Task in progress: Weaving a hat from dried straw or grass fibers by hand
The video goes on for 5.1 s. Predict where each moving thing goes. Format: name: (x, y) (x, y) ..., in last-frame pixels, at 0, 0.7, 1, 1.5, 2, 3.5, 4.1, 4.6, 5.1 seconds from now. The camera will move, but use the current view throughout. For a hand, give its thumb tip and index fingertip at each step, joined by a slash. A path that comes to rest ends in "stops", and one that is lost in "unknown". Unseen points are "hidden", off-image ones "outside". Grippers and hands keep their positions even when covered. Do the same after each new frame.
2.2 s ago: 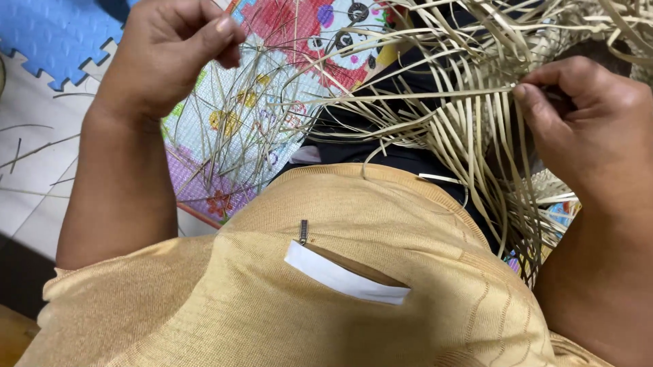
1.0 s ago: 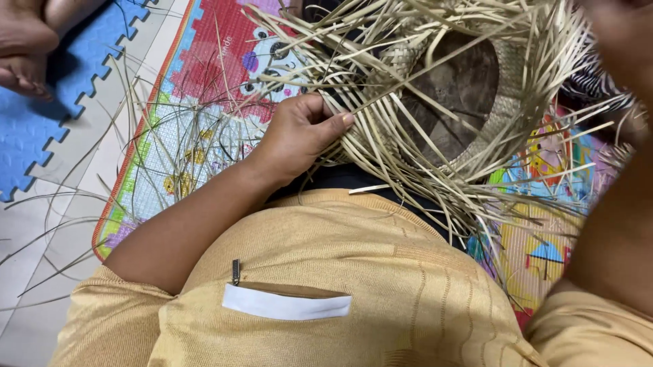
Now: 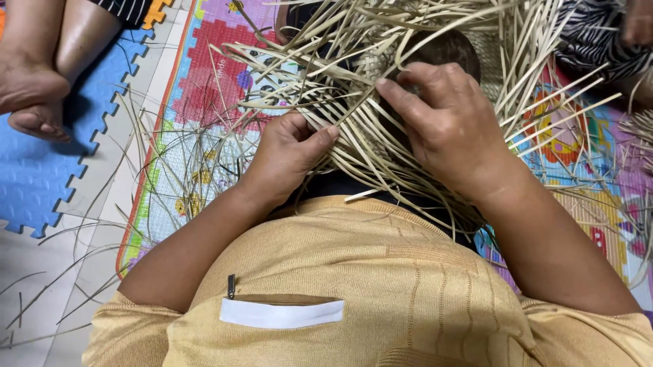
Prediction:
left hand: (337, 130)/(333, 136) (342, 127)/(344, 125) (344, 126)/(346, 123) (342, 128)/(339, 133) (350, 125)/(347, 128) (364, 123)/(357, 122) (361, 111)/(360, 116) (364, 117)/(365, 111) (364, 123)/(360, 132)
right hand: (401, 102)/(381, 82) (366, 133)/(359, 111) (367, 132)/(360, 110) (369, 132)/(361, 108) (372, 131)/(361, 110) (362, 130)/(372, 126) (376, 137)/(367, 126) (360, 114)/(363, 98) (369, 119)/(372, 109)

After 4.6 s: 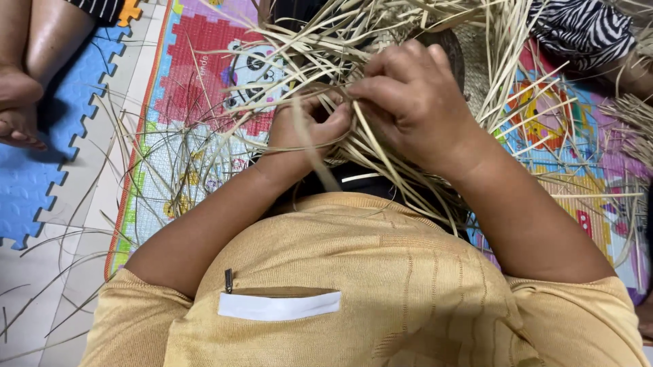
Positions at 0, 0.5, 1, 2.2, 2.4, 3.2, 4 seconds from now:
partly woven straw hat on a wooden form: (413, 61) (414, 62) (423, 60) (421, 72) (420, 71) (409, 81) (405, 70)
left hand: (352, 108)/(353, 102) (352, 114)/(349, 124) (355, 114)/(351, 115) (357, 111)/(357, 104) (363, 103)/(358, 110) (330, 136)/(325, 125) (335, 123)/(334, 132)
right hand: (348, 105)/(350, 88) (357, 109)/(360, 99) (340, 111)/(352, 87) (370, 140)/(346, 128) (379, 157)/(354, 150) (389, 154)/(398, 155) (355, 125)/(368, 115)

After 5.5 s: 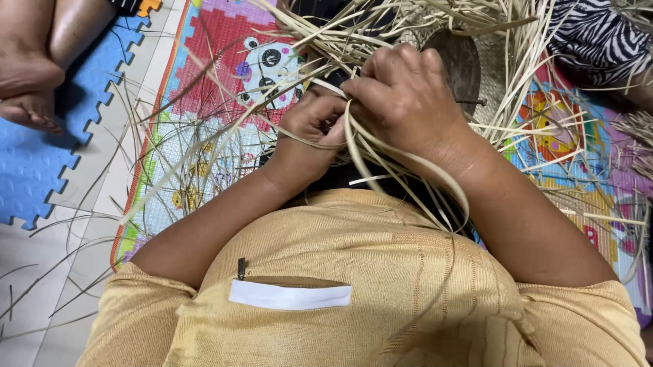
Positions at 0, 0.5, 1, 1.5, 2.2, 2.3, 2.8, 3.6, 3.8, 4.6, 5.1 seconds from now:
partly woven straw hat on a wooden form: (428, 63) (429, 67) (442, 72) (426, 79) (429, 76) (431, 72) (424, 62) (425, 87) (424, 73) (423, 81) (419, 82)
left hand: (354, 115)/(351, 115) (357, 109)/(356, 114) (353, 115)/(346, 122) (361, 107)/(359, 114) (376, 94)/(364, 119) (375, 95)/(369, 116) (372, 92)/(362, 114) (341, 121)/(340, 120) (338, 121)/(336, 122) (340, 119)/(336, 124) (342, 120)/(338, 129)
right hand: (351, 105)/(349, 88) (365, 128)/(360, 119) (366, 97)/(365, 97) (416, 198)/(409, 188) (410, 131)/(414, 122) (399, 105)/(397, 92) (355, 114)/(360, 111) (278, 205)/(278, 188) (349, 153)/(338, 137) (508, 137)/(505, 123) (514, 200)/(507, 188)

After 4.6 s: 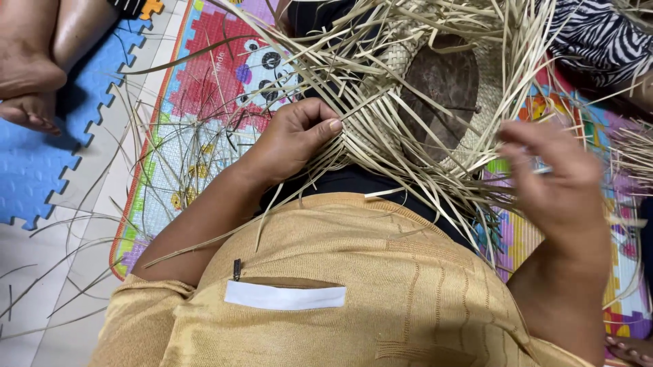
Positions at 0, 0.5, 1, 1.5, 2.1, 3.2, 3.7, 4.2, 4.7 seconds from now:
partly woven straw hat on a wooden form: (423, 87) (419, 88) (414, 86) (416, 78) (462, 39) (427, 49) (431, 68) (444, 75) (426, 83)
left hand: (340, 124)/(336, 129) (341, 125)/(338, 134) (330, 130)/(325, 137) (317, 153)/(320, 153) (314, 132)/(317, 132) (309, 140)/(315, 141) (335, 131)/(332, 136) (352, 136)/(349, 140) (357, 117)/(352, 125)
right hand: (509, 144)/(506, 130) (515, 207)/(508, 195) (487, 138)/(500, 107) (449, 132)/(452, 105) (516, 95)/(491, 85) (473, 102)/(456, 96) (481, 97)/(464, 99) (484, 115)/(467, 115) (468, 108)/(452, 112)

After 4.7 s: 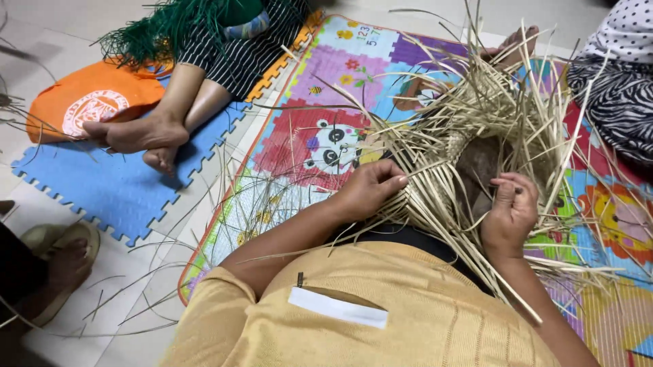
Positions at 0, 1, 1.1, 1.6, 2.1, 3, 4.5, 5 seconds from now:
partly woven straw hat on a wooden form: (469, 158) (476, 165) (475, 163) (471, 165) (469, 164) (463, 165) (456, 162) (456, 159)
left hand: (407, 180)/(403, 187) (407, 172)/(405, 173) (407, 171)/(404, 173) (411, 170)/(407, 176) (401, 175)/(398, 179) (401, 176)/(398, 181) (398, 168)/(398, 173) (399, 167)/(396, 172)
right hand: (510, 182)/(495, 185) (419, 229)/(418, 228) (456, 235)/(448, 234) (589, 258)/(573, 252) (450, 199)/(453, 175) (423, 190)/(422, 167) (423, 175)/(425, 166) (414, 169)/(404, 159)

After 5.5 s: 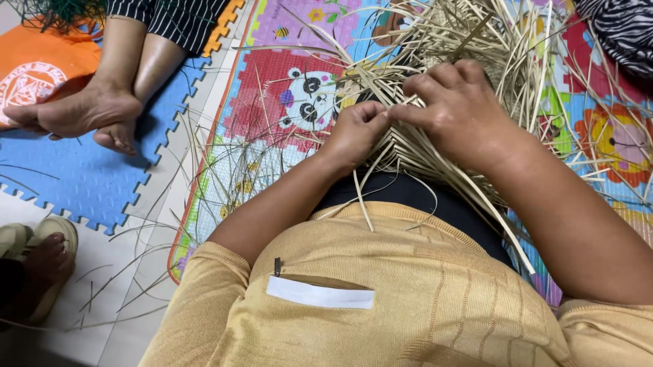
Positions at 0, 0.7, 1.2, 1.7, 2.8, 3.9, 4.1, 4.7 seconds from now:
left hand: (392, 116)/(392, 124) (390, 116)/(396, 115) (394, 110)/(394, 115) (394, 109)/(397, 113) (397, 110)/(393, 115) (402, 101)/(402, 105) stops
right hand: (421, 126)/(390, 113) (393, 124)/(400, 124) (399, 126)/(402, 122) (393, 93)/(389, 78) (385, 95)/(382, 83) (400, 100)/(395, 87) (407, 101)/(400, 91) (409, 100)/(411, 94)

